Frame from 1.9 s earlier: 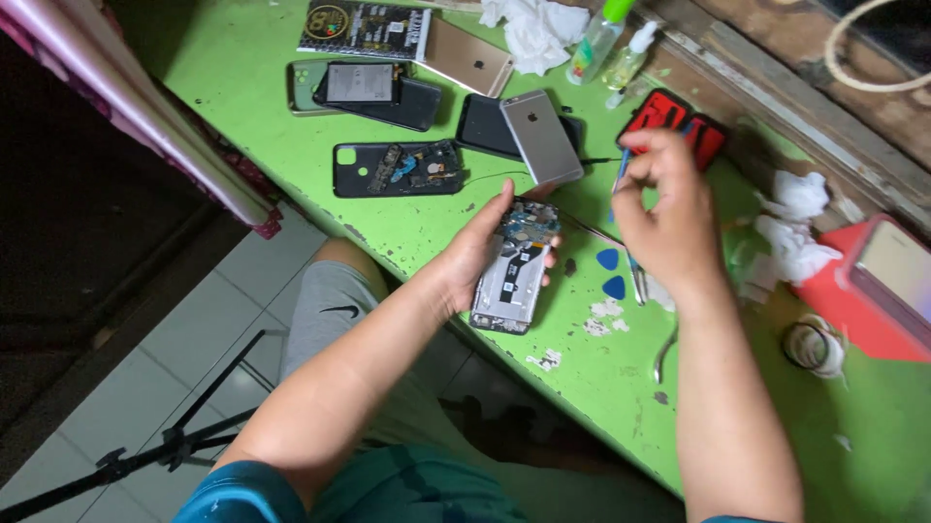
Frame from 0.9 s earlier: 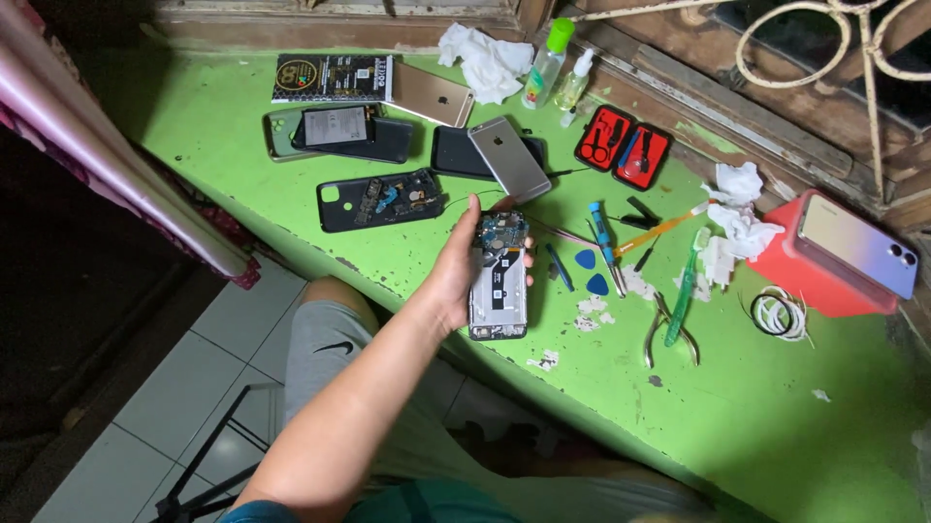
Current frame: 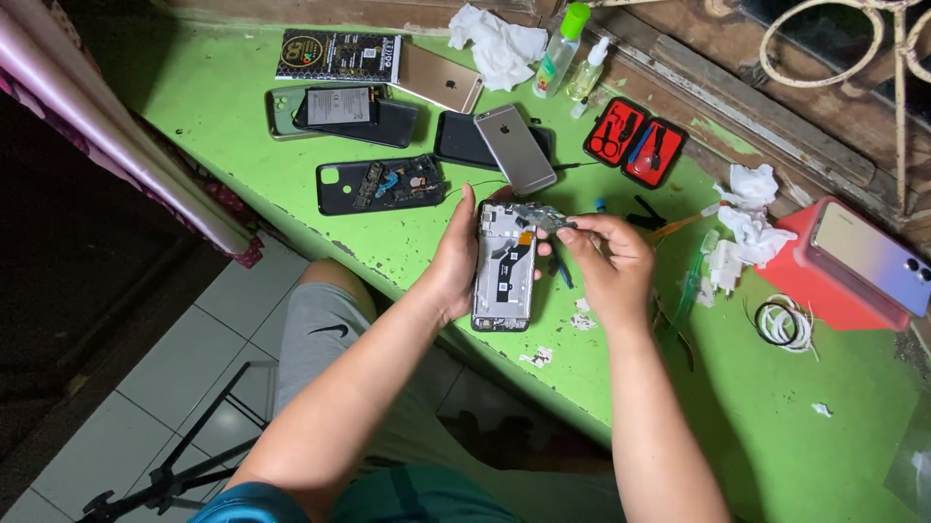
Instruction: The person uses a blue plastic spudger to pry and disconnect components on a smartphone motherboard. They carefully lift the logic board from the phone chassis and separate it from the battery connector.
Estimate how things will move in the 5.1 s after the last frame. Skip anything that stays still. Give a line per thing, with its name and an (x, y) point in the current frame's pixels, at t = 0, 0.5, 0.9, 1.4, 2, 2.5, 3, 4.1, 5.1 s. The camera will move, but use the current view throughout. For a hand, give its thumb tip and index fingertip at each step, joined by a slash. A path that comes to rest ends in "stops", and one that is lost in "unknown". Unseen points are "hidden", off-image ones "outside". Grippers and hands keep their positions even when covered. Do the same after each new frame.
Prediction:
opened smartphone chassis: (505, 267) (500, 265) (503, 267) (506, 269) (505, 262) (497, 259) (508, 259) (505, 256) (453, 274)
blue phone motherboard: (540, 218) (556, 213) (552, 217) (552, 221) (580, 196) hidden hidden hidden (524, 260)
left hand: (469, 186)/(514, 193) (460, 185)/(518, 190) (506, 213)/(526, 191) (517, 231)/(535, 196) (471, 188)/(530, 197) (458, 202)/(513, 186) (476, 213)/(525, 191) (476, 195)/(525, 189) (398, 237)/(419, 189)
right hand: (564, 233)/(573, 226) (585, 217)/(580, 234) (580, 226)/(574, 246) (577, 234)/(576, 253) (597, 218)/(607, 208) (545, 271)/(544, 251) (539, 242)/(534, 245) (552, 242)/(553, 244) (532, 279)/(538, 250)

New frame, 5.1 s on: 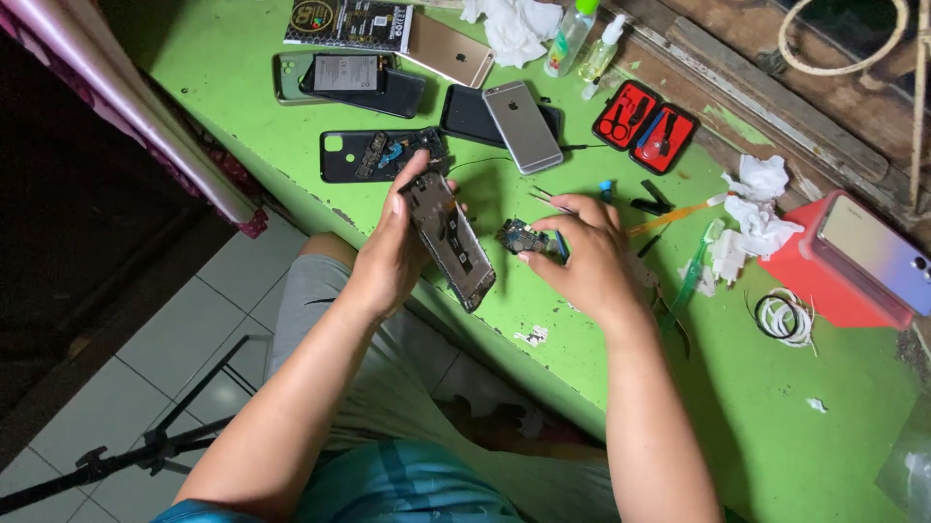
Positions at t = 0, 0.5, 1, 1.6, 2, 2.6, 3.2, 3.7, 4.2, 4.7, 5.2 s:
opened smartphone chassis: (449, 241) (448, 262) (470, 255) (546, 261) (538, 249) (517, 245) stops
blue phone motherboard: (524, 238) (531, 239) (559, 203) (618, 174) (614, 174) (546, 215) (527, 227) (510, 213) (508, 212) (513, 216) (526, 209)
left hand: (396, 202)/(421, 158) (409, 269)/(401, 223) (443, 291)/(424, 242) (502, 290)/(516, 246) (493, 279)/(509, 230) (520, 241)/(523, 206) (500, 239)/(508, 202) (490, 221)/(484, 197) (487, 222)/(479, 199) (496, 224)/(490, 196) (504, 233)/(498, 185)
right hand: (531, 258)/(538, 229) (543, 259)/(549, 229) (577, 216)/(589, 198) (630, 191)/(646, 188) (628, 191)/(642, 188) (572, 218)/(573, 205) (556, 217)/(556, 195) (511, 230)/(508, 236) (517, 229)/(510, 245) (533, 223)/(542, 198) (545, 220)/(555, 202)

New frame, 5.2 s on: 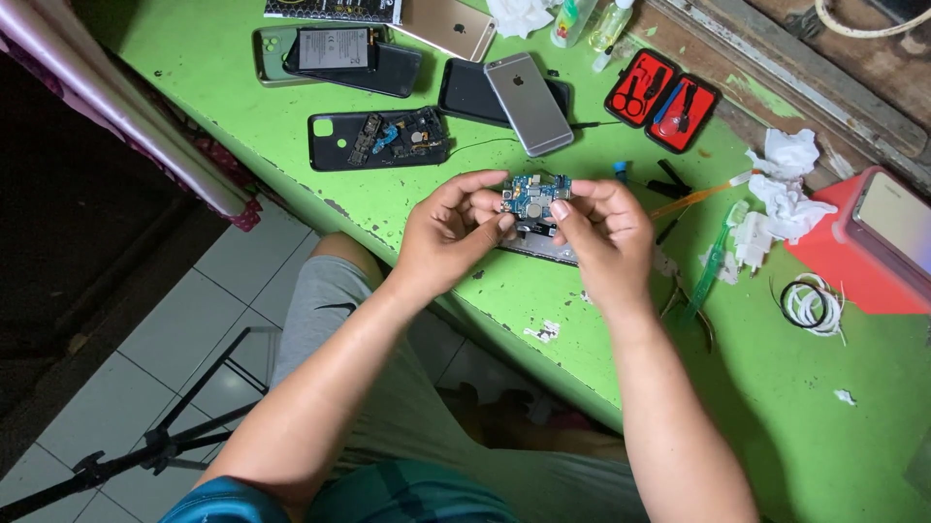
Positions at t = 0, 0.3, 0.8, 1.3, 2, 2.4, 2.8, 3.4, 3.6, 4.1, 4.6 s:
blue phone motherboard: (535, 198) (534, 197) (536, 194) (536, 191) (537, 189) (534, 189) (537, 190) (529, 188) (530, 200) (495, 190) (486, 181)
blue plastic spudger: (605, 238) (605, 238) (605, 238) (605, 238) (605, 238) (605, 238) (605, 238) (605, 238) (605, 238) (605, 238) (608, 219)
left hand: (512, 224)/(505, 172) (506, 217)/(494, 164) (504, 214)/(488, 159) (499, 209)/(480, 154) (497, 206)/(478, 154) (494, 203)/(479, 155) (501, 209)/(490, 176) (517, 227)/(519, 195) (499, 205)/(504, 195) (487, 199)/(470, 161) (480, 186)/(445, 149)
right hand: (555, 209)/(567, 188) (554, 211)/(569, 190) (551, 212)/(571, 183) (552, 211)/(568, 184) (558, 215)/(568, 192) (555, 220)/(566, 198) (552, 212)/(556, 216) (529, 212)/(530, 228) (510, 222)/(516, 231) (628, 220)/(631, 214) (617, 220)/(627, 211)

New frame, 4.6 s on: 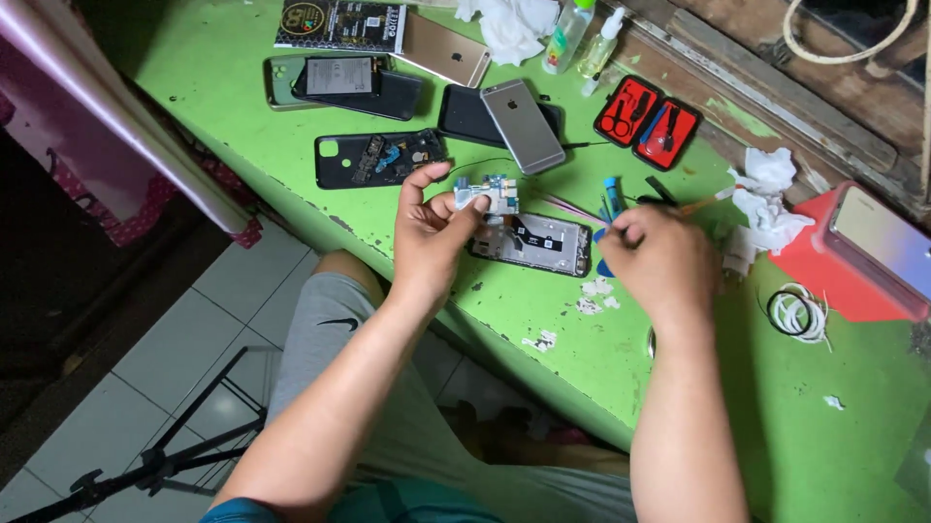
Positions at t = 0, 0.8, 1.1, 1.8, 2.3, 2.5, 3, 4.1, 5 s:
blue phone motherboard: (486, 198) (510, 216) (514, 217) (513, 214) (513, 216) (510, 215) (507, 211) (507, 216) (519, 230)
blue plastic spudger: (601, 234) (572, 220) (558, 222) (563, 221) (560, 225) (547, 228) (536, 230) (544, 223) (575, 235)
left hand: (480, 203)/(447, 168) (514, 220)/(510, 206) (515, 221)/(512, 212) (513, 217)/(511, 209) (511, 218)/(507, 214) (509, 217)/(507, 215) (507, 211)/(506, 213) (502, 209)/(502, 220) (516, 224)/(517, 227)
right hand: (610, 235)/(619, 226) (570, 225)/(589, 223) (555, 226)/(574, 226) (560, 222)/(574, 228) (564, 223)/(572, 237) (545, 223)/(559, 242) (522, 221)/(538, 242) (541, 219)/(552, 235) (550, 229)/(542, 215)

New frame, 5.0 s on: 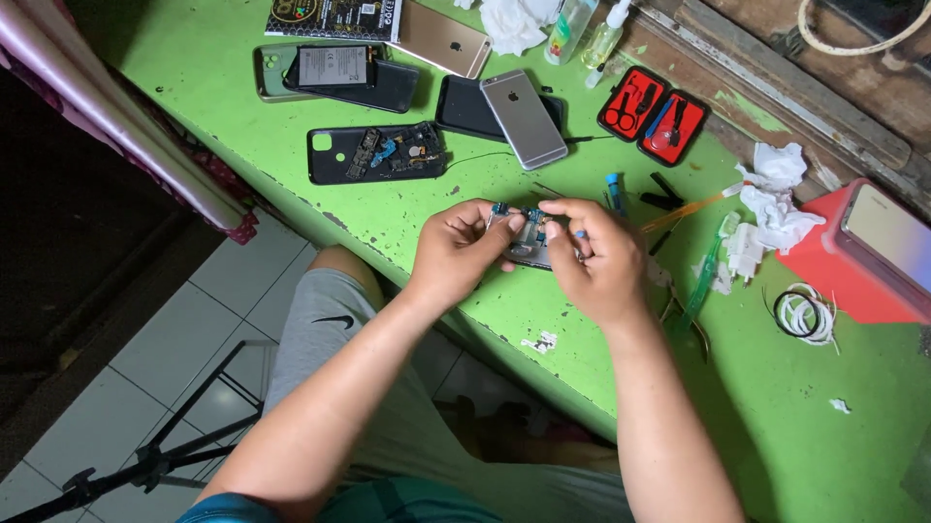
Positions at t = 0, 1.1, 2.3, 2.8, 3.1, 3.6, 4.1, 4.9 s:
blue phone motherboard: (519, 228) (514, 232) (514, 233) (471, 255) (460, 251) (460, 252) (488, 222) (504, 213)
blue plastic spudger: (577, 234) (584, 236) (554, 300) (445, 136) (364, 135) (331, 139) (590, 148) (557, 224)
left hand: (516, 221)/(516, 225) (529, 235)/(528, 232) (506, 213)/(516, 223) (467, 241)/(469, 256) (454, 233)/(464, 239) (434, 227)/(451, 246) (460, 212)/(484, 202) (520, 219)/(512, 202)
right hand: (552, 227)/(543, 212) (542, 231)/(538, 224) (537, 260)/(532, 253) (419, 149)/(418, 143) (346, 157)/(350, 161) (317, 162)/(321, 161) (612, 122)/(569, 140) (542, 217)/(547, 211)

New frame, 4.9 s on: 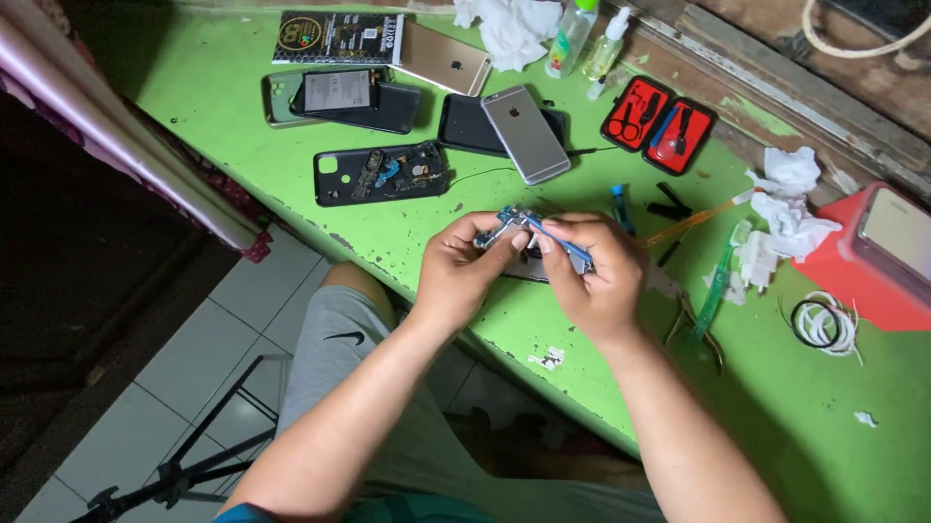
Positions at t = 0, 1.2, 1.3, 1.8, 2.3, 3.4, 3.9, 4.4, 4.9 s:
blue phone motherboard: (506, 230) (505, 228) (506, 228) (510, 230) (514, 235) (504, 228) (507, 230) (502, 223) (408, 189)
blue plastic spudger: (559, 241) (540, 241) (540, 240) (546, 237) (546, 249) (532, 254) (529, 258) (520, 250) hidden
left hand: (522, 235)/(514, 219) (518, 241)/(506, 239) (517, 241)/(503, 238) (519, 243)/(504, 241) (519, 245)/(505, 243) (509, 240)/(498, 235) (511, 240)/(502, 237) (511, 232)/(497, 228) (422, 198)/(391, 168)
right hand: (544, 234)/(548, 228) (531, 236)/(533, 230) (533, 236)/(535, 231) (538, 232)/(541, 229) (528, 238)/(541, 233) (515, 239)/(519, 233) (512, 243)/(513, 235) (517, 242)/(513, 239) (543, 231)/(533, 221)

